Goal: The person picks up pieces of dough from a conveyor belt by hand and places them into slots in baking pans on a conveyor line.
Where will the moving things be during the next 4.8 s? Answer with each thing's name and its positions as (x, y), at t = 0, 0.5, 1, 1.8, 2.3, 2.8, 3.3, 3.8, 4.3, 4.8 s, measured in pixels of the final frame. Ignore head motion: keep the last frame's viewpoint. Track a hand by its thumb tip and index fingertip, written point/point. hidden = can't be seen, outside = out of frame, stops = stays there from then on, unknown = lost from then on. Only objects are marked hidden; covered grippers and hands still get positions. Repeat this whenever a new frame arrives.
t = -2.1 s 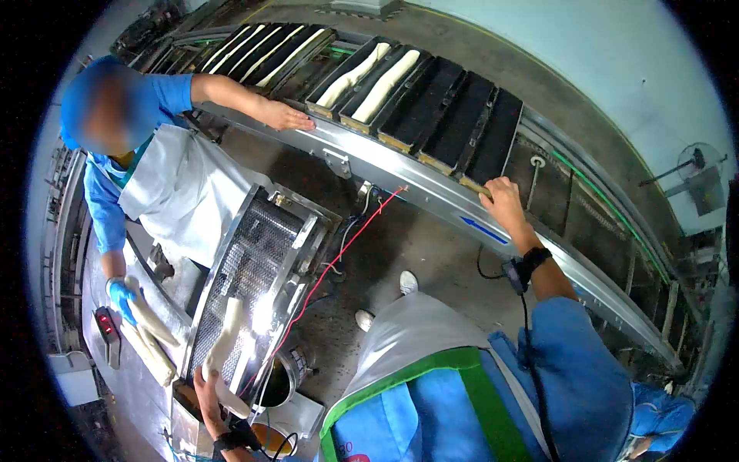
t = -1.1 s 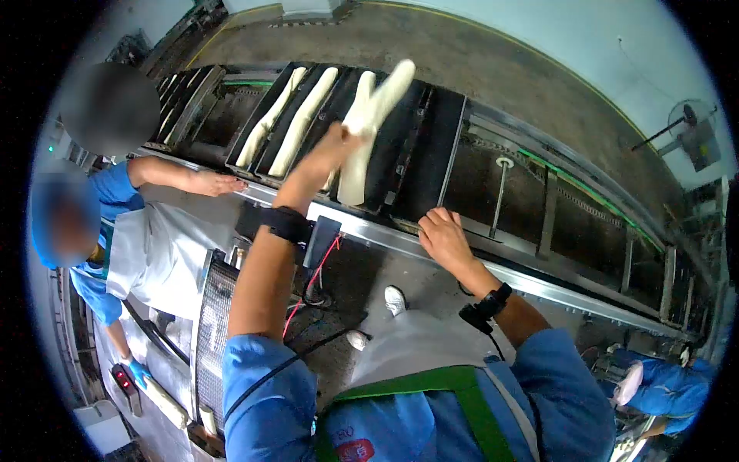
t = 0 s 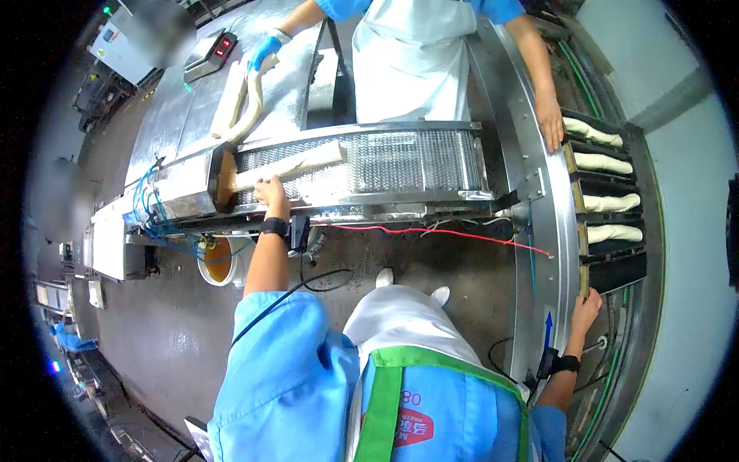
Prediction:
long dough piece: (289, 165) (324, 159) (376, 160) (445, 205) (548, 211) (581, 293) (581, 352) (580, 402) (564, 438) outside
long dough piece: hidden hidden (262, 165) (262, 165) (290, 165) (328, 159) (347, 115) (364, 109) (424, 154) (487, 136)
black five-slot baking pan: (607, 201) (603, 173) (587, 84) (587, 84) (587, 84) (587, 84) (587, 84) (587, 84) hidden hidden
left hand: (275, 176)/(259, 180) (262, 185)/(258, 172) (301, 185)/(300, 177) (400, 236)/(408, 211) (252, 179)/(251, 166) (342, 151)/(346, 123) (340, 136)/(345, 116) (355, 135)/(360, 113) (503, 141)/(524, 128) (554, 144)/(561, 166)
right hand: (584, 294)/(591, 288) (580, 261)/(589, 251) (556, 274)/(569, 263) (450, 190)/(444, 186) (558, 219)/(546, 202) (587, 286)/(583, 270) (590, 353)/(591, 336) (589, 409)/(592, 394) (576, 446)/(580, 430) outside

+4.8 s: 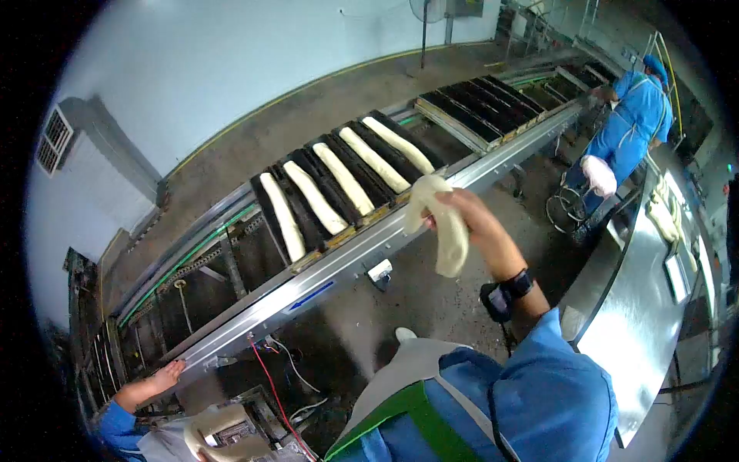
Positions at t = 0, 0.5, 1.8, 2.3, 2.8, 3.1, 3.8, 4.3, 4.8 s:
long dough piece: (439, 211) (485, 50) (484, 77) (504, 63) (479, 108) (489, 101) (434, 127) stops
long dough piece: (199, 432) (191, 371) hidden (436, 132) stops
black five-slot baking pan: (482, 110) (482, 110) (482, 110) (482, 110) (482, 110) (482, 110) (511, 127) (496, 134) (482, 136)
left hand: (173, 378)/(181, 368) (166, 352)/(172, 340) (467, 99)/(466, 104) (407, 251)/(406, 249) (451, 242)/(448, 241) (487, 255)/(483, 253) (505, 429)/(501, 429) outside outside
right hand: (441, 194)/(426, 200) (481, 76)/(471, 81) (485, 76)/(473, 80) (481, 87)/(472, 91) (467, 143)/(461, 140) (478, 142)/(473, 128) (475, 138)/(482, 128) (461, 146)/(461, 128) (474, 160)/(465, 138)

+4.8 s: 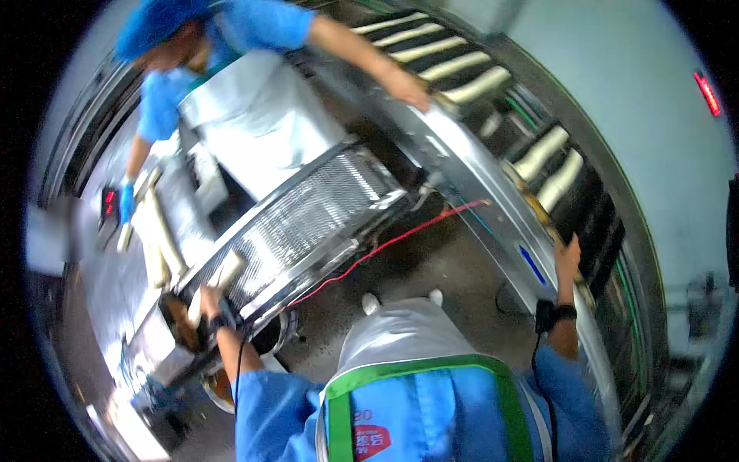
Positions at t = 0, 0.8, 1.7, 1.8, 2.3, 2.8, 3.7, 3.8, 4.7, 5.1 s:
long dough piece: (222, 278) (571, 126) (539, 154) (539, 154) (539, 154) (539, 154) hidden hidden hidden hidden
long dough piece: hidden hidden (237, 332) (237, 332) (237, 332) (256, 301) (306, 262) (305, 255) (398, 322) (343, 397)
black five-slot baking pan: (572, 208) (598, 185) (580, 193) (572, 197) (538, 170) (552, 140) stops
left hand: (194, 284)/(199, 286) (561, 119)/(560, 107) (387, 270)/(383, 262) (358, 299)/(354, 291) (299, 343)/(295, 335) (239, 331)/(223, 320) (274, 307)/(258, 291) (275, 298)/(261, 280) (369, 312)/(361, 289) (348, 387)/(329, 357)
right hand: (555, 247)/(574, 233) (573, 264)/(591, 250) (546, 258)/(556, 243) (544, 257)/(555, 243) (534, 235)/(544, 219) (523, 263)/(537, 247) (530, 293)/(537, 284) (533, 300)/(539, 291) (507, 323)/(504, 311) (380, 378)/(365, 342)

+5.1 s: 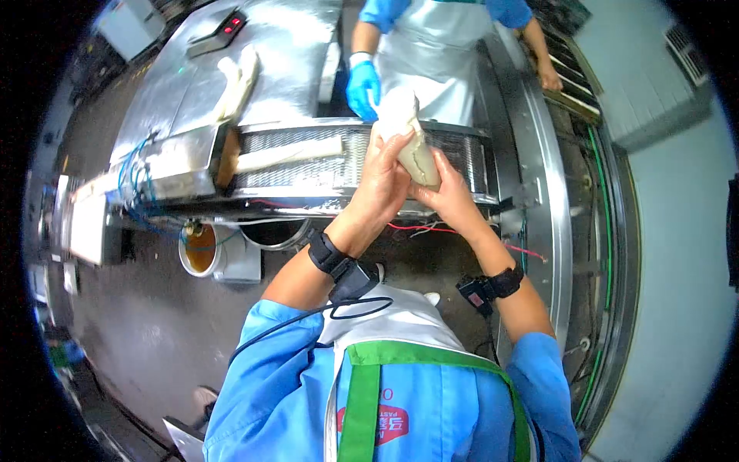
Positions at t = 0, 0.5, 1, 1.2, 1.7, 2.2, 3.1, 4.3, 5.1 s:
long dough piece: (402, 131) (293, 128) (348, 160) (385, 160) (416, 159) (371, 148) (322, 159) (361, 95) (219, 47)
long dough piece: hidden hidden hidden (264, 131) (264, 131) (264, 131) (303, 124) (367, 107) (183, 127)
left hand: (407, 133)/(404, 116) (316, 158)/(306, 145) (285, 179)/(278, 164) (348, 176)/(356, 148) (360, 171)/(360, 149) (312, 163)/(315, 142) (265, 176)/(266, 159) (366, 134)/(366, 130) (202, 167)/(203, 165)
right hand: (409, 189)/(422, 151) (361, 163)/(355, 146) (426, 182)/(424, 164) (447, 178)/(446, 168) (494, 165)/(489, 161) (451, 156)/(450, 152) (381, 157)/(383, 137) (430, 108)/(434, 103) (280, 70)/(287, 64)

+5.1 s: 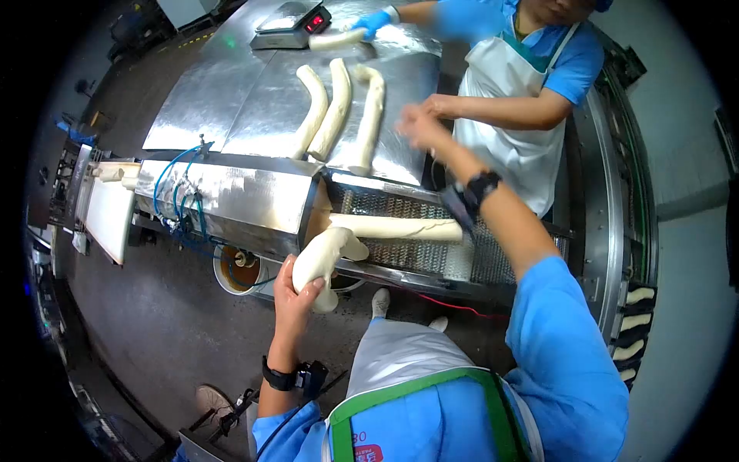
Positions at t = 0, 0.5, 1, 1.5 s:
long dough piece: (322, 254) (346, 237) (439, 216) (611, 387)
long dough piece: (398, 229) (427, 229) (627, 386) outside
left hand: (322, 278)/(317, 265) (337, 256)/(332, 236) (423, 222)/(402, 181) (600, 376)/(605, 346)
right hand: (400, 130)/(404, 120) (438, 241)/(441, 223) (536, 286)/(539, 278) (598, 450)/(601, 440)

